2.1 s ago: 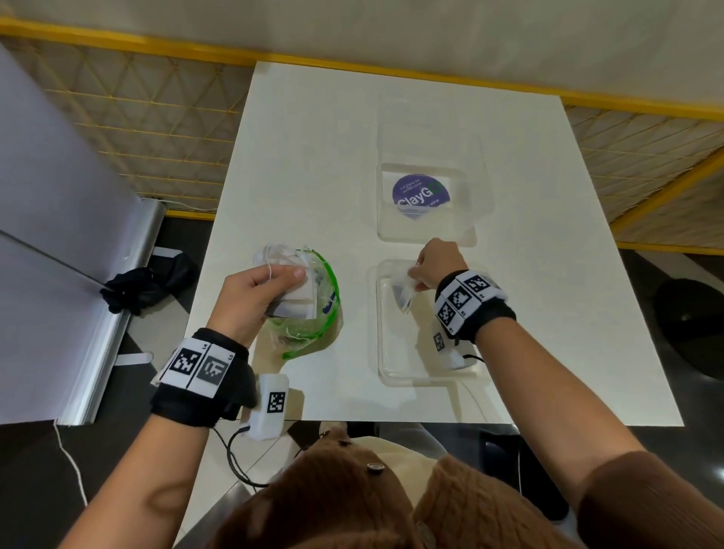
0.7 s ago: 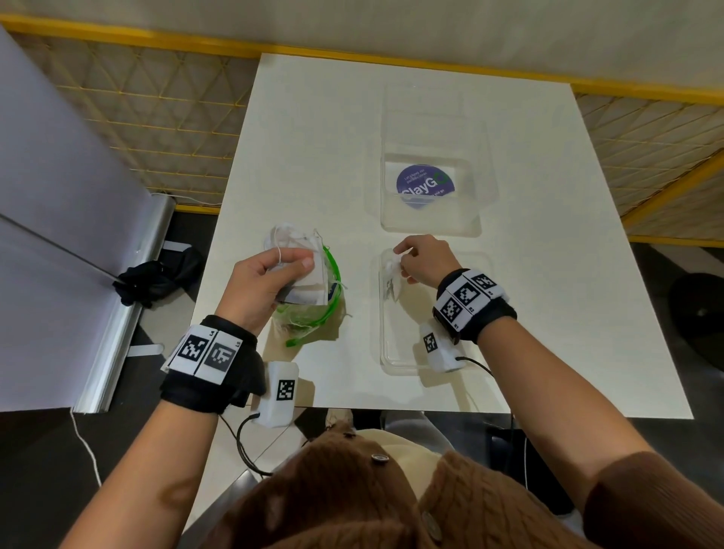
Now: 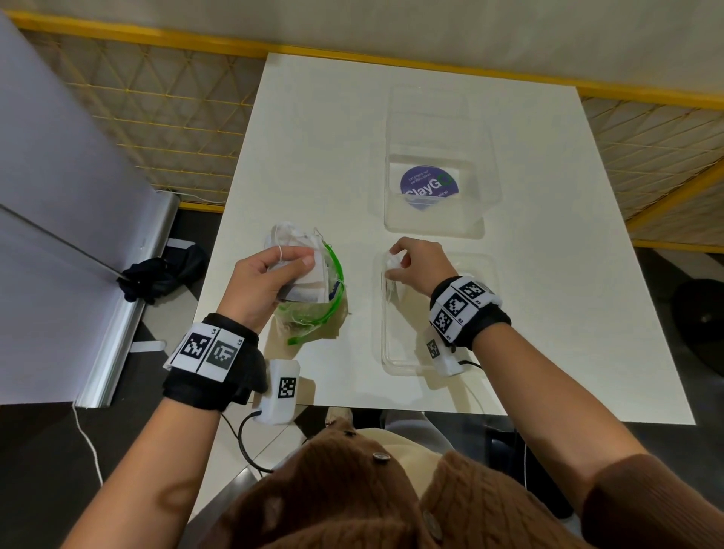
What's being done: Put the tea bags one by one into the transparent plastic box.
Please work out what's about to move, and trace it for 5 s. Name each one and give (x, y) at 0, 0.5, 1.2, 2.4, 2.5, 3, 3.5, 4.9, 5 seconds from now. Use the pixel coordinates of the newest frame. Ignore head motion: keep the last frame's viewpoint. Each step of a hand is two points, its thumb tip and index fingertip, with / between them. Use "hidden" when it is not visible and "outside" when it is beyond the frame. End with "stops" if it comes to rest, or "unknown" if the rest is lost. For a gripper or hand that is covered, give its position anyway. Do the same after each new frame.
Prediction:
bunch of white tea bags: (301, 263) (308, 261) (326, 259) (316, 253) (317, 252) (307, 249) (314, 238) (296, 201) (294, 200)
white tea bag: hidden hidden hidden hidden hidden (358, 262) (358, 269) (336, 248) (335, 245)
left hand: (309, 261)/(312, 254) (321, 259)/(311, 242) (347, 261)/(341, 229) (343, 252)/(345, 236) (333, 244)/(342, 230) (315, 247)/(285, 215) (344, 245)/(349, 245) (327, 223)/(326, 201) (329, 222)/(333, 212)
right hand: (388, 270)/(393, 253) (388, 259)/(402, 253) (331, 237)/(324, 222) (334, 253)/(342, 230) (328, 263)/(345, 233) (355, 248)/(364, 226) (345, 257)/(362, 240) (333, 272)/(318, 259) (336, 265)/(318, 252)

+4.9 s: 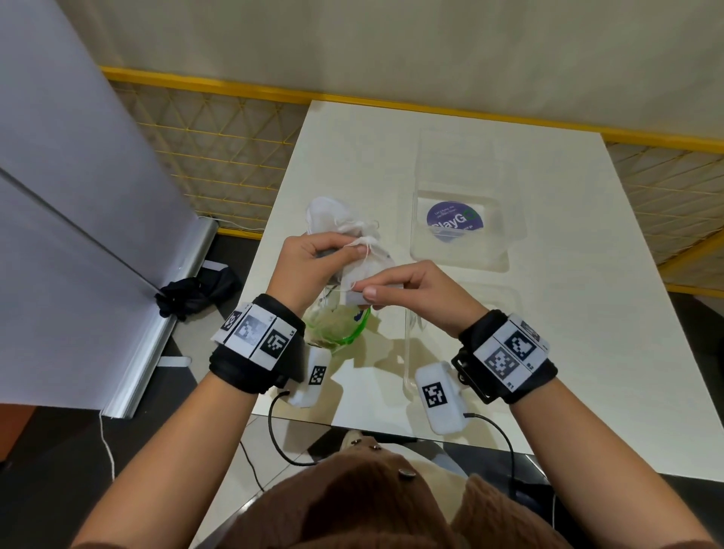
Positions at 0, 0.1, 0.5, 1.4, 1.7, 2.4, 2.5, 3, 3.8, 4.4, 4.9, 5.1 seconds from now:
bunch of white tea bags: (335, 226) (333, 225) (330, 221) (348, 248) (346, 241) (340, 266) (335, 267) (334, 272) (345, 268) (349, 274) stops
white tea bag: (368, 269) (367, 267) (367, 267) (384, 248) (390, 245) (440, 281) (452, 291) (426, 305) (428, 300) (433, 308) (433, 306) (427, 307)
left hand: (361, 246)/(361, 227) (364, 246)/(367, 237) (365, 240)/(368, 241) (381, 261)/(378, 251) (378, 257)/(374, 249) (359, 263)/(359, 260) (351, 264)/(352, 259) (348, 269)/(349, 264) (360, 265)/(336, 241) (364, 270)/(347, 245) stops
right hand: (364, 291)/(351, 279) (368, 285)/(352, 272) (363, 283)/(344, 278) (397, 226)/(396, 201) (414, 218)/(403, 212) (459, 257)/(448, 253) (473, 270)/(466, 269) (430, 287)/(441, 293) (435, 256)/(440, 271) (462, 294)/(454, 283) (432, 319)/(446, 287) (432, 313)/(437, 291)

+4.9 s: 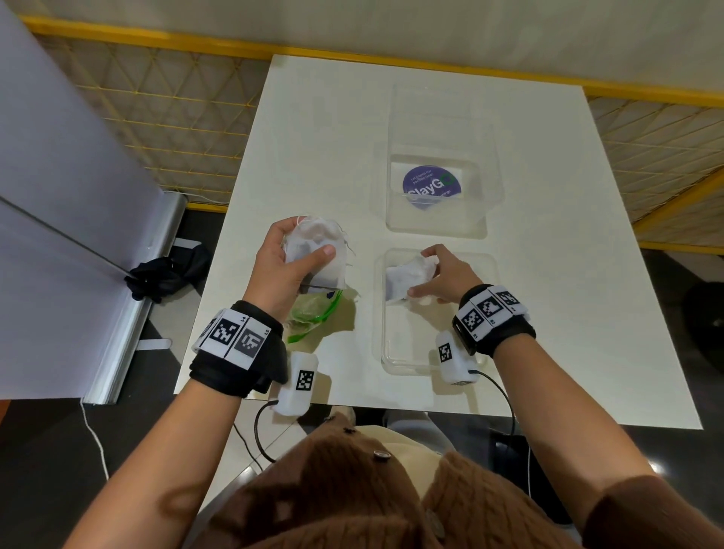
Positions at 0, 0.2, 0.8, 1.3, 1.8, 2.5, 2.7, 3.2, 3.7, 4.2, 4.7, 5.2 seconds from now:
bunch of white tea bags: (317, 252) (315, 252) (307, 251) (304, 251) (308, 249) (317, 250) (327, 259) (338, 274) (318, 277) (340, 276) (340, 271) (336, 268)
white tea bag: hidden hidden hidden hidden hidden hidden hidden (354, 259) (363, 252) (353, 245) (351, 250) (357, 240)
left hand: (331, 248)/(310, 222) (329, 248)/(309, 222) (319, 246)/(299, 221) (317, 246)/(296, 220) (322, 246)/(301, 220) (332, 245)/(304, 211) (346, 256)/(313, 212) (329, 231)/(356, 232) (319, 232)/(342, 243) (356, 261)/(359, 255) (357, 248)/(362, 241) (346, 247)/(351, 236)
right hand: (408, 291)/(422, 257) (408, 285)/(413, 262) (391, 273)/(391, 253) (403, 265)/(400, 257) (392, 283)/(404, 246) (403, 287)/(404, 251) (395, 245)/(399, 220) (364, 235)/(360, 232) (376, 223)/(378, 225) (374, 223)/(367, 223) (375, 222)/(360, 223) (393, 214)/(372, 217)

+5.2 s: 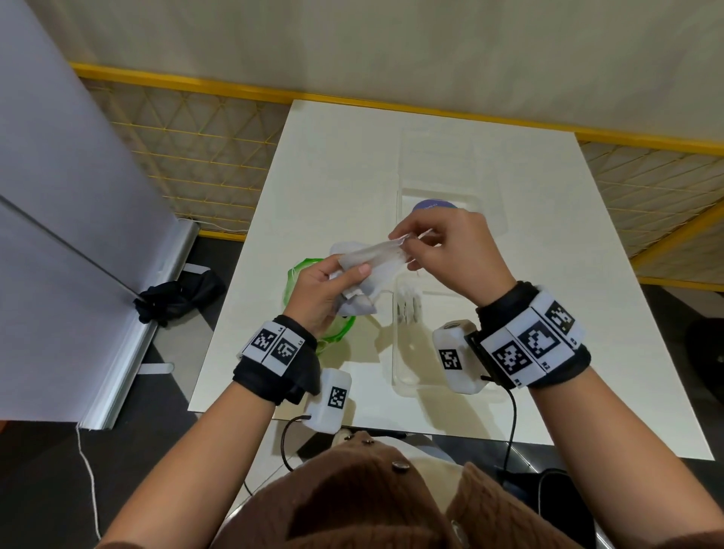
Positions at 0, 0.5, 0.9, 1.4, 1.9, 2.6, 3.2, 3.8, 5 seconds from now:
bunch of white tea bags: (355, 288) (366, 302) (366, 301) (361, 295) (364, 295) (350, 292) stops
white tea bag: (377, 261) (374, 268) (377, 266) (389, 263) (396, 264) (444, 308) (412, 299) stops
left hand: (365, 268)/(370, 258) (388, 277)/(392, 261) (379, 273)/(384, 270) (372, 268)/(382, 260) (376, 271)/(379, 262) (356, 277)/(359, 267) (352, 278)/(355, 268) (351, 275)/(354, 267) (351, 276)/(353, 252)
right hand: (411, 238)/(391, 240) (397, 245)/(384, 242) (403, 242)/(388, 238) (428, 245)/(404, 241) (426, 243)/(409, 240) (457, 290)/(450, 294) (428, 281)/(423, 277) (429, 269)/(421, 269) (414, 312)/(399, 314)

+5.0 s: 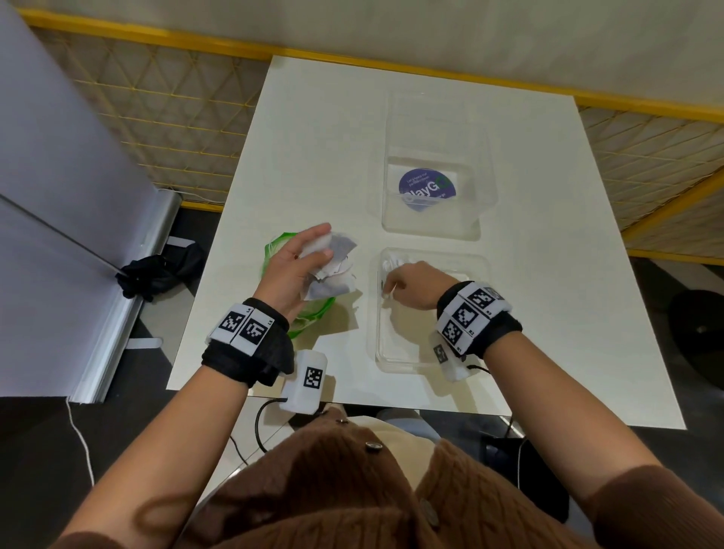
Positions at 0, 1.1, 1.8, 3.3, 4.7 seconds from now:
bunch of white tea bags: (329, 266) (339, 295) (330, 276) (351, 273) (357, 279)
white tea bag: hidden (369, 251) (386, 260) (363, 256) (371, 267)
left hand: (331, 252)/(332, 226) (354, 283)/(357, 246) (324, 260)/(319, 234) (362, 282)/(359, 265) (356, 276)/(358, 267)
right hand: (398, 288)/(383, 290) (372, 235)/(379, 223) (388, 243)/(387, 234) (388, 240)/(384, 240) (372, 227)/(378, 242)

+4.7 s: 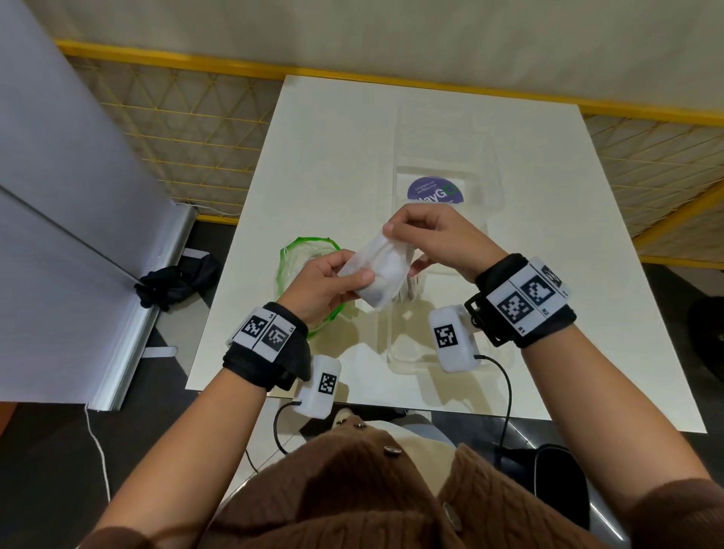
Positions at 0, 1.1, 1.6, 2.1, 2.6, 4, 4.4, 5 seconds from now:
bunch of white tea bags: (369, 278) (361, 244) (352, 222) (355, 220) (374, 252) (378, 248) (380, 248) (400, 277)
white tea bag: (382, 266) (379, 256) (384, 271) (378, 267) (373, 237) (386, 238) (389, 242) (407, 272)
left hand: (368, 276)/(369, 267) (349, 239)/(354, 232) (339, 235)/(347, 218) (341, 232)/(348, 218) (368, 252)/(369, 237) (359, 245)/(357, 237) (372, 269)/(371, 235) (404, 277)/(408, 250)
right hand: (383, 228)/(389, 241) (384, 241)/(403, 208) (388, 256)/(379, 230) (387, 254)/(377, 248) (387, 225)/(384, 218) (410, 223)/(392, 219) (411, 240)/(399, 218) (421, 263)/(401, 261)

